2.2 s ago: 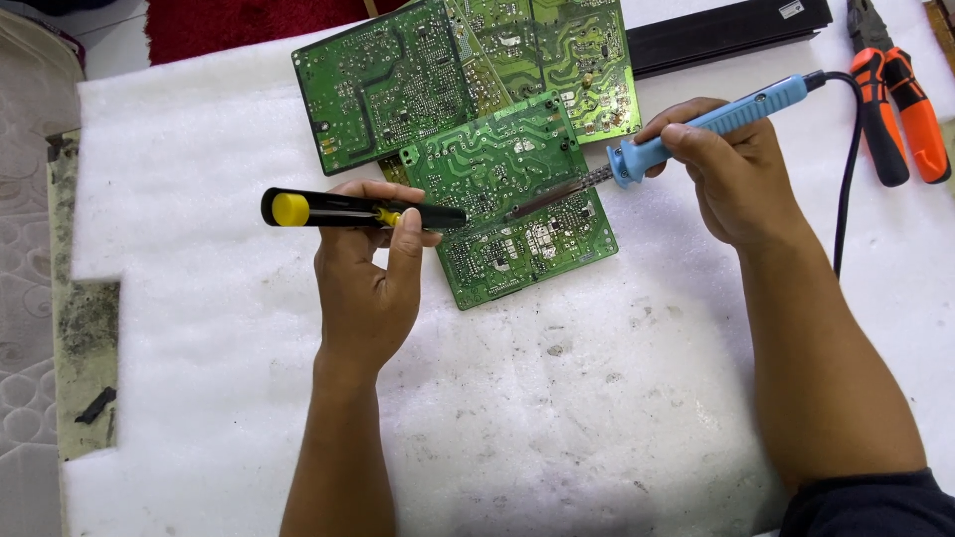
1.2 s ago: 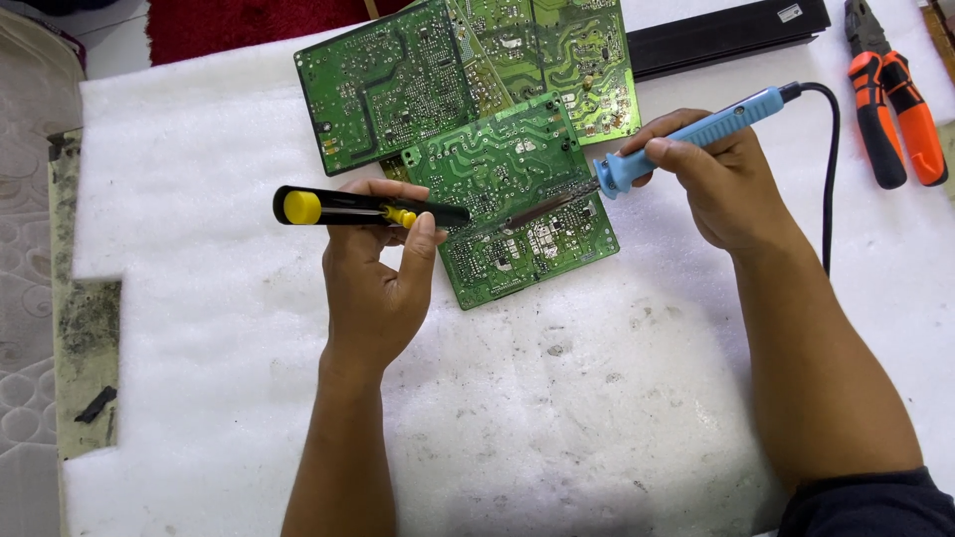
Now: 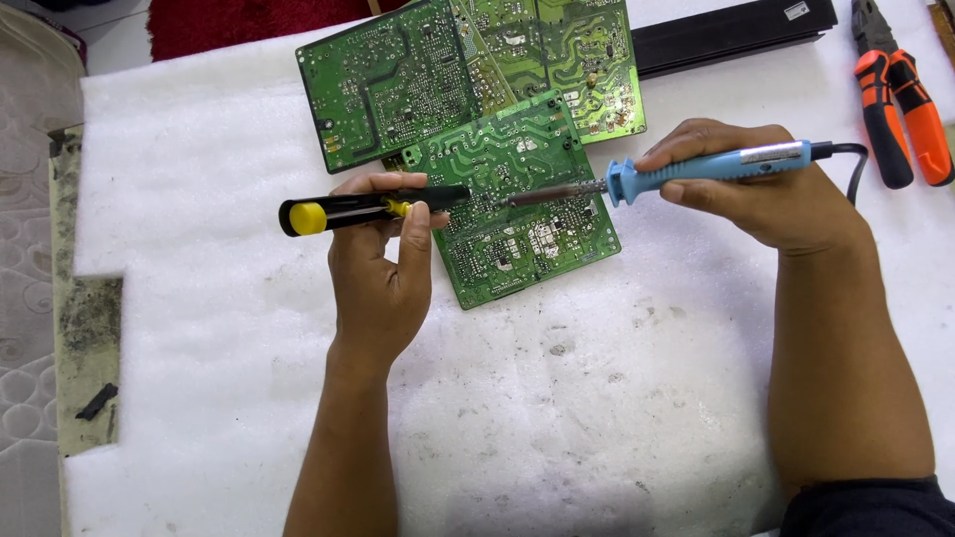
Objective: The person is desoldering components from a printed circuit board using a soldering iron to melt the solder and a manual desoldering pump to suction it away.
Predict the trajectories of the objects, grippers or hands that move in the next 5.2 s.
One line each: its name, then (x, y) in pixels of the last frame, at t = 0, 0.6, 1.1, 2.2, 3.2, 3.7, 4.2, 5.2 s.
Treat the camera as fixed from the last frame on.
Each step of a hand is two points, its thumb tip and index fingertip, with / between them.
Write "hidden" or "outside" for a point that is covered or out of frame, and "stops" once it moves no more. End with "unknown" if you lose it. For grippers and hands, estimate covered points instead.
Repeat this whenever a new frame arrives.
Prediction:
blue soldering iron: (651, 176) (618, 172) (610, 165) (605, 141) (606, 147) (606, 147) (606, 147) (676, 112)
black and yellow desoldering pump: (375, 206) (351, 205) (355, 205) (409, 207) (423, 214) (444, 220) (443, 222) (429, 216)
left hand: (421, 206)/(417, 183) (397, 202)/(386, 184) (403, 204)/(392, 185) (439, 208)/(432, 189) (457, 217)/(449, 199) (478, 225)/(464, 203) (481, 229)/(467, 202) (466, 223)/(452, 199)
right hand: (660, 194)/(640, 169) (626, 188)/(607, 163) (615, 178)/(598, 154) (643, 113)/(606, 160) unknown

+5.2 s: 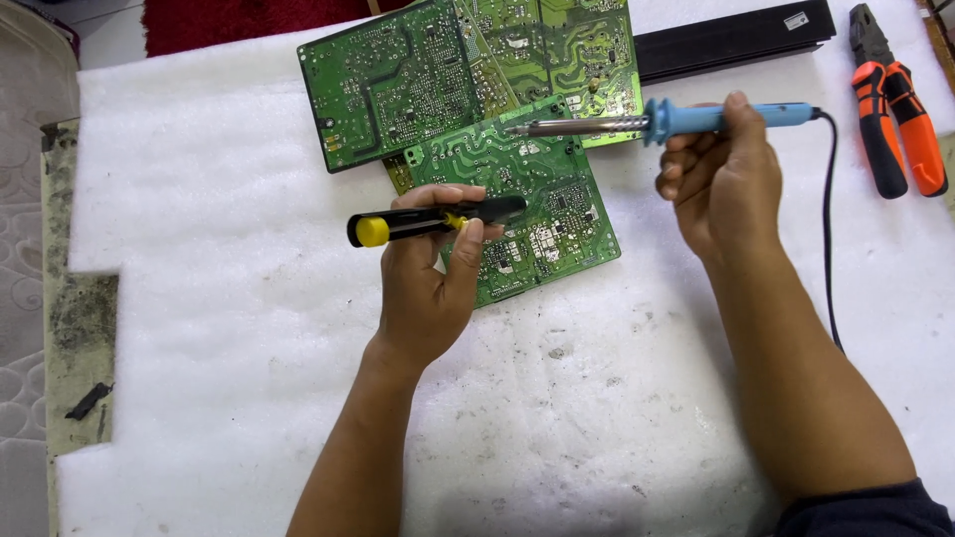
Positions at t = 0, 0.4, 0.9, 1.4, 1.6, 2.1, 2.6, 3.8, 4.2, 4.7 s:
blue soldering iron: (682, 119) (654, 136) (623, 145) (587, 159) (583, 160) (575, 163) (590, 168) (703, 122) (684, 133) (664, 136)
black and yellow desoldering pump: (437, 218) (354, 201) (320, 199) (305, 197) (303, 200) (292, 199) (300, 199) (355, 202) stops
left hand: (474, 225)/(461, 201) (396, 198)/(388, 181) (360, 188)/(349, 175) (345, 187)/(331, 175) (344, 188)/(334, 175) (332, 188)/(315, 177) (340, 188)/(326, 177) (401, 196)/(393, 183) (405, 199)/(402, 183) (409, 198)/(403, 183)
right hand: (735, 105)/(691, 127) (697, 113)/(671, 127) (663, 126)/(635, 135) (625, 144)/(598, 145) (622, 143)/(595, 144) (612, 148)/(585, 150) (625, 145)/(595, 156) (751, 101)/(722, 115) (729, 105)/(704, 121) (708, 112)/(682, 123)

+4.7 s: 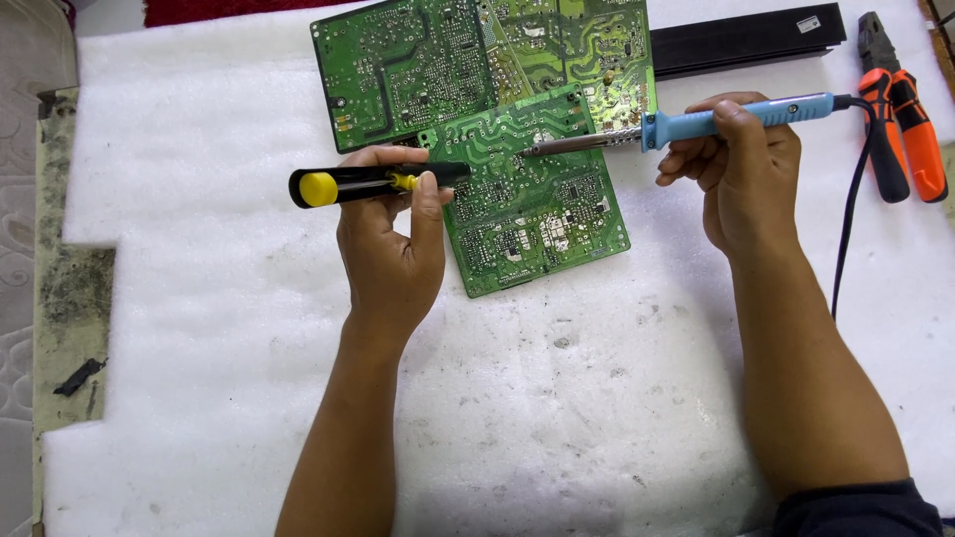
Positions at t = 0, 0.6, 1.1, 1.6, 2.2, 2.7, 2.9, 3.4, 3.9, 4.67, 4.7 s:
blue soldering iron: (680, 127) (660, 130) (629, 136) (596, 146) (580, 147) (603, 150) (629, 144) (697, 115) (745, 108) (744, 118) (745, 117)
black and yellow desoldering pump: (380, 179) (377, 179) (374, 175) (375, 176) (379, 179) (310, 175) (328, 175) (378, 180) (391, 178) (399, 170) (398, 172)
left hand: (428, 176)/(422, 160) (417, 176)/(399, 155) (416, 173)/(398, 155) (418, 174)/(397, 154) (420, 173)/(398, 153) (356, 164)/(334, 150) (374, 166)/(354, 150) (424, 175)/(415, 158) (381, 162)/(381, 162) (386, 159)/(390, 154) (390, 161)/(391, 153)
right hand: (724, 106)/(697, 116) (704, 117)/(674, 114) (660, 132)/(640, 120) (626, 142)/(609, 125) (611, 143)/(590, 130) (634, 145)/(612, 133) (667, 135)/(643, 128) (736, 105)/(713, 104) (781, 86)/(764, 103) (778, 86)/(759, 109) (780, 85)/(759, 109)

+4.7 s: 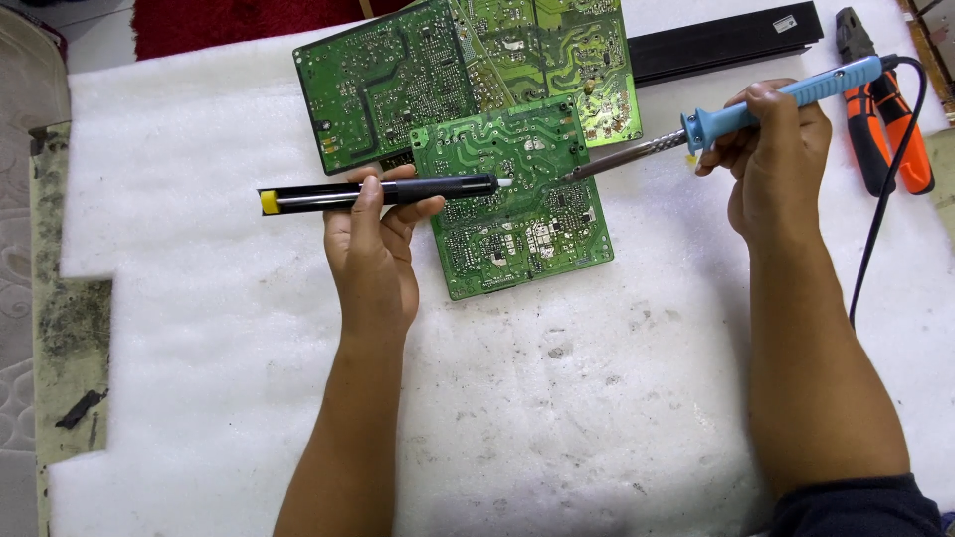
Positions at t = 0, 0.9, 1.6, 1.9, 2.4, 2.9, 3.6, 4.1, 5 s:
blue soldering iron: (724, 121) (681, 141) (657, 151) (678, 142) (688, 112) (688, 115) (661, 131) (661, 127) (685, 119)
black and yellow desoldering pump: (382, 192) (391, 206) (382, 206) (389, 207) (449, 225) (444, 221) (376, 200) stops
left hand: (373, 182)/(374, 174) (432, 202)/(424, 191) (420, 200)/(414, 191) (436, 203)/(423, 192) (491, 233)/(476, 202) (483, 235)/(482, 213) (410, 196)/(403, 181) (412, 197)/(405, 178) (419, 200)/(414, 177)
right hand: (756, 88)/(737, 113) (708, 109)/(693, 130) (679, 121)/(666, 140) (703, 106)/(687, 130) (744, 84)/(696, 110) (736, 88)/(690, 123) (705, 96)/(667, 131) (700, 100)/(664, 128) (710, 118)/(698, 103)

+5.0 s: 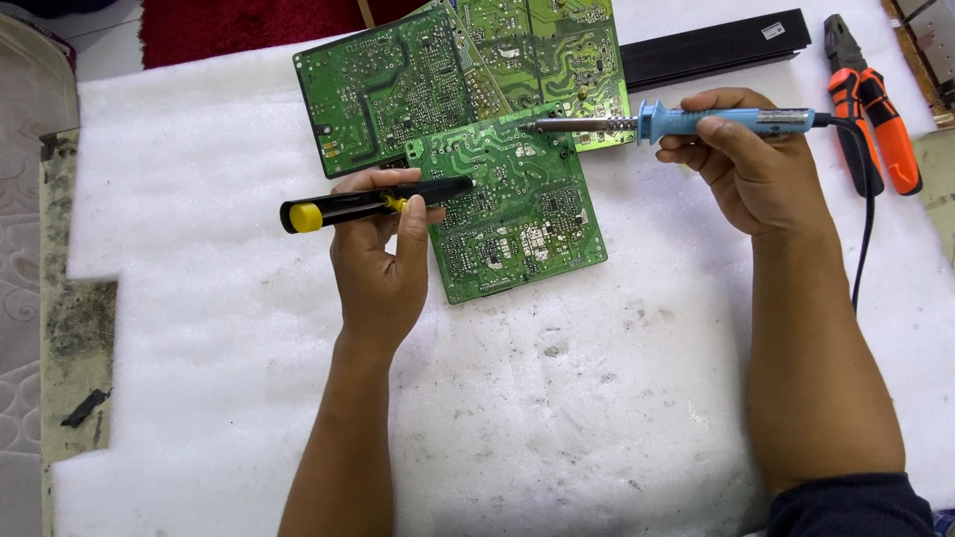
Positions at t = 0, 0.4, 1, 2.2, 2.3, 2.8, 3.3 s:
blue soldering iron: (676, 122) (665, 124) (658, 137) (676, 135) (674, 137) (674, 117) (632, 138)
left hand: (417, 200)/(412, 179) (419, 202)/(403, 179) (401, 195)/(392, 180) (416, 204)/(409, 187) (411, 203)/(405, 189) (417, 206)/(413, 192) (417, 207)/(402, 191)
right hand: (700, 122)/(689, 107) (690, 117)/(676, 106) (685, 127)/(667, 119) (709, 111)/(684, 113) (706, 112)/(680, 116) (706, 103)/(684, 100) (667, 124)/(642, 116)

